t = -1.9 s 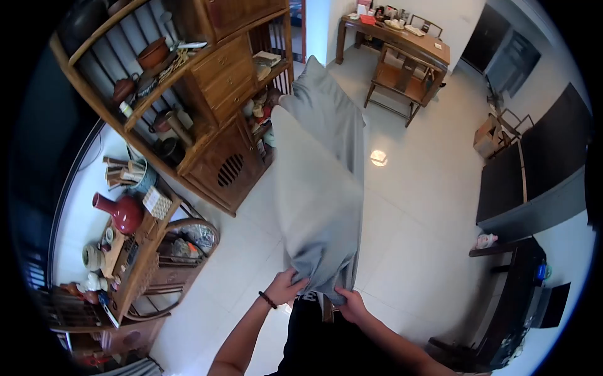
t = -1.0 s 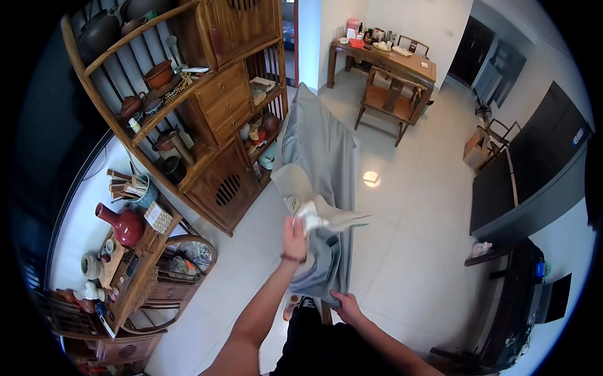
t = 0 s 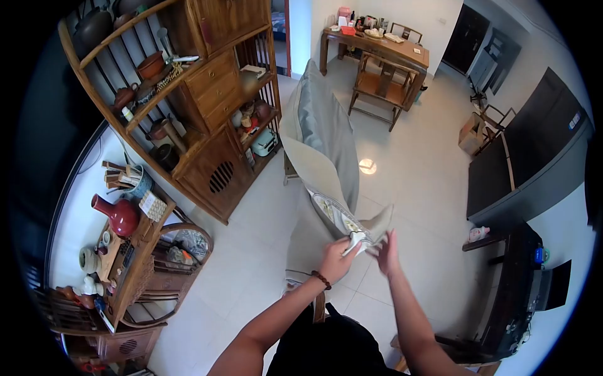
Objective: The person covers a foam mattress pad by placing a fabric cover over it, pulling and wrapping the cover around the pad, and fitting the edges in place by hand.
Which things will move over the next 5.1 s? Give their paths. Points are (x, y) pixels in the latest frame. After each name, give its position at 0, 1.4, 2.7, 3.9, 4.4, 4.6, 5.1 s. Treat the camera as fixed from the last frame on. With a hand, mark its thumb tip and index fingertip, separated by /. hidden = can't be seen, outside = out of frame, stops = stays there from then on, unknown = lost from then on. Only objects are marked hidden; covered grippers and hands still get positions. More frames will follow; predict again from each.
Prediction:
beige and gray fabric cover with floral stripe: (322, 179) (382, 209) (410, 204) (417, 237) (398, 224) (406, 223) (406, 227)
white foam mattress pad: (318, 303) (312, 308) (358, 316) (356, 296) (356, 286) (357, 284) (359, 282)
left hand: (360, 242)/(360, 239) (302, 269)/(301, 267) (357, 284)/(351, 278) (386, 308)/(368, 291) (389, 298)/(372, 285) (391, 298)/(375, 284) (394, 300)/(382, 287)
right hand: (391, 231)/(382, 232) (462, 238)/(460, 218) (526, 223)/(522, 213) (509, 278)/(503, 267) (489, 257)/(487, 252) (499, 259)/(497, 254) (493, 268)/(491, 264)

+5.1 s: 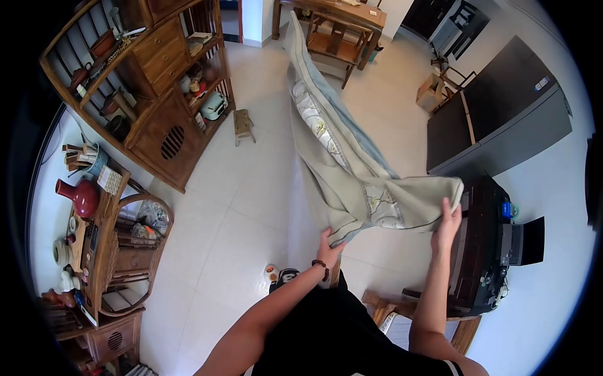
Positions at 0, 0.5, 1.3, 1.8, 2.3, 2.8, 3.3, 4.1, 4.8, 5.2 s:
beige and gray fabric cover with floral stripe: (353, 169) (334, 148) (332, 131) (345, 126) (335, 158) (300, 204) (335, 169) stops
white foam mattress pad: (306, 226) (308, 210) (296, 200) (304, 200) (274, 193) (248, 220) (256, 185) stops
left hand: (344, 241)/(330, 229) (352, 245)/(338, 230) (329, 243)/(327, 234) (316, 264)/(320, 278) (265, 259)/(259, 261) (225, 271)/(224, 275) (262, 277)/(259, 283) (378, 219)/(371, 215) (441, 163)/(432, 160) (451, 127)/(444, 124)
right hand: (447, 198)/(445, 194) (341, 230)/(360, 225) (337, 223)/(348, 227) (347, 206)/(355, 211) (318, 232)/(320, 231) (268, 258)/(270, 260) (286, 272)/(288, 270) (426, 247)/(422, 246) (467, 158)/(464, 156) (470, 135)/(468, 135)

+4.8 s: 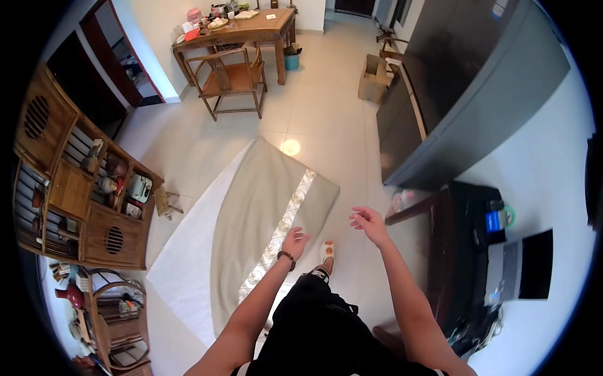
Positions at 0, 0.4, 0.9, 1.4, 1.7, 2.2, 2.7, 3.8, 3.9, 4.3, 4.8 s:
beige and gray fabric cover with floral stripe: (267, 216) (267, 216) (267, 216) (267, 216) (267, 216) (267, 216) (277, 202) (290, 195) (296, 198) (308, 199) (287, 220)
white foam mattress pad: (193, 258) (193, 258) (193, 258) (193, 258) (193, 258) (193, 258) (193, 258) (193, 258) (193, 258) (268, 166) (239, 166)
left hand: (309, 235)/(300, 229) (338, 155)/(327, 154) (324, 115)/(317, 120) (291, 93)/(288, 99) (272, 88)/(272, 94) (262, 124)/(258, 130) (268, 139)/(267, 142) (291, 151)/(291, 150) (300, 154)/(300, 153) (301, 144)/(301, 144) (344, 149)/(345, 150)
right hand: (356, 218)/(353, 211) (385, 150)/(383, 149) (355, 86)/(354, 88) (307, 63)/(306, 65) (283, 72)/(284, 73) (257, 113)/(256, 115) (260, 129)/(259, 133) (293, 146)/(292, 147) (302, 147)/(301, 149) (285, 148)/(293, 151) (246, 120)/(247, 122)

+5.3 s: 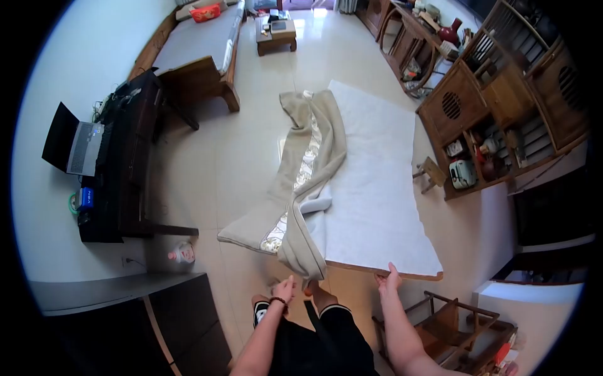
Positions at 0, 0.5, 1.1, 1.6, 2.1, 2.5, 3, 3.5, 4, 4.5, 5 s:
beige and gray fabric cover with floral stripe: (300, 179) (313, 147) stops
white foam mattress pad: (372, 179) (363, 201) (369, 187) stops
left hand: (294, 277)/(295, 283) (263, 289)/(261, 292) (248, 277)/(249, 278) (225, 226)/(228, 224) (202, 121)/(207, 121) (217, 68)/(219, 71) (267, 19)/(268, 23) (314, 4)/(314, 7) (365, 16)/(364, 17) (366, 38)/(366, 40) (347, 85)/(346, 85)
right hand: (391, 262)/(389, 266) (362, 283)/(359, 288) (283, 273)/(286, 270) (247, 230)/(253, 224) (211, 124)/(222, 125) (248, 62)/(253, 67) (288, 22)/(293, 28) (315, 29)/(315, 35) (342, 28)/(340, 32) (335, 39)/(333, 41) (333, 87)/(325, 90)

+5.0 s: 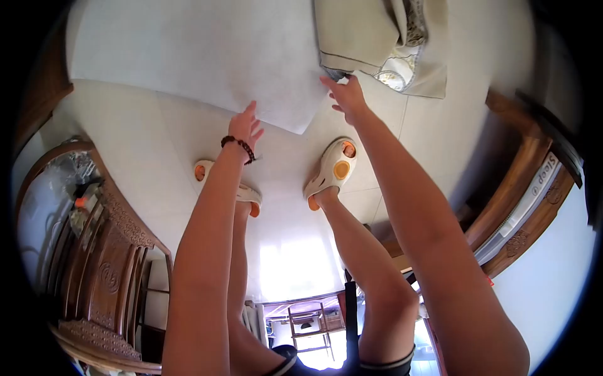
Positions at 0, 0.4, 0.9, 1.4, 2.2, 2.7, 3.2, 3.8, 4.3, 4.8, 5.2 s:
beige and gray fabric cover with floral stripe: (377, 33) (389, 24) hidden hidden hidden hidden hidden hidden hidden hidden hidden
left hand: (252, 102)/(250, 111) (247, 105)/(261, 104) unknown
right hand: (320, 79)/(341, 78) (343, 57)/(343, 57) unknown

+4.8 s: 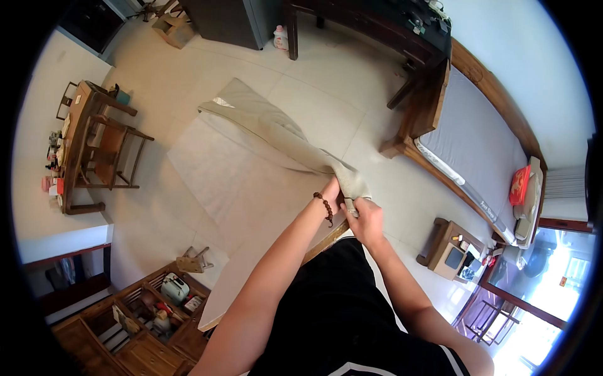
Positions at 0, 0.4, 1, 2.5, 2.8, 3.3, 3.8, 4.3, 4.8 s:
beige and gray fabric cover with floral stripe: (278, 136) (273, 136) (290, 166) (307, 172) (290, 167) (284, 160) (282, 145) (273, 152) (283, 175)
white foam mattress pad: (250, 197) (247, 199) (232, 191) (235, 173) (222, 175) (220, 177) (222, 170) (213, 173) (218, 194)
left hand: (346, 169)/(357, 176) (348, 168)/(348, 166) (287, 233)/(282, 227) (272, 276)/(269, 272) (266, 290)/(262, 289) (235, 265)/(227, 260) (295, 186)/(282, 170) (285, 230)/(271, 224) (292, 271)/(279, 268)
right hand: (345, 206)/(359, 210) (360, 195)/(371, 203) (323, 227)/(329, 220) (348, 196)/(355, 208) (340, 187)/(339, 200) (341, 172)/(339, 173) (311, 177)/(319, 163) (346, 177)/(344, 176) (354, 194)/(355, 189)

